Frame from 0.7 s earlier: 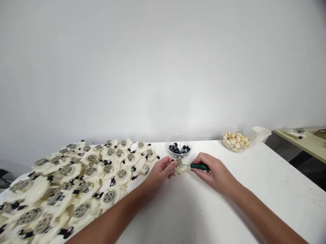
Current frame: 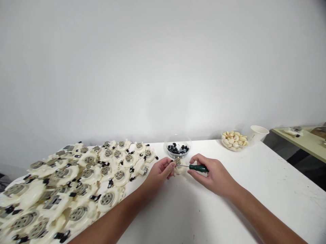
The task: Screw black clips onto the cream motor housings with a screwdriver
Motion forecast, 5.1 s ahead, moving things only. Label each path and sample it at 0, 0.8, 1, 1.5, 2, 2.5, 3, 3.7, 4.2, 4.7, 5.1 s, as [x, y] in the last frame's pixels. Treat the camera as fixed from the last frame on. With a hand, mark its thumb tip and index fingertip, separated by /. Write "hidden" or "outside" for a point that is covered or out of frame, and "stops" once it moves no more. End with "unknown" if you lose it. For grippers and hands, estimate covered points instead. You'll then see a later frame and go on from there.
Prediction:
green-handled screwdriver: [195, 167] [193, 166] [192, 165] [195, 168] [196, 168] [198, 164] [193, 159] [191, 163] [193, 173] stops
small black clip: [172, 161] [171, 160] [171, 160] [171, 160] [172, 162] [175, 162] [178, 163] [181, 171] hidden hidden hidden
left hand: [176, 163]/[172, 170] [174, 161]/[172, 170] [174, 161]/[172, 169] [174, 161]/[172, 170] [176, 163]/[173, 172] [176, 164]/[179, 162] [177, 165]/[178, 162] [182, 176]/[179, 176] [183, 178]/[183, 179] [176, 174]/[181, 178] [182, 178]/[180, 180]
right hand: [191, 170]/[195, 170] [191, 170]/[190, 166] [192, 168]/[188, 165] [189, 168]/[193, 171] [191, 165]/[196, 173] [192, 164]/[195, 169] [193, 158]/[193, 164] [190, 165]/[187, 161] [185, 178]/[183, 172] stops

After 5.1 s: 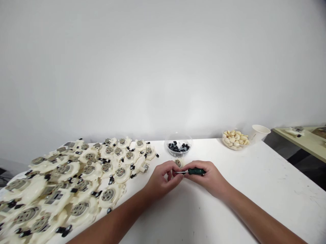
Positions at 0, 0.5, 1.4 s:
green-handled screwdriver: [193, 171] [194, 162] [194, 162]
left hand: [182, 176]/[181, 177] [176, 162]/[175, 168] [174, 158]/[173, 166]
right hand: [185, 176]/[181, 171] [191, 164]/[191, 162] [192, 164]/[190, 163]

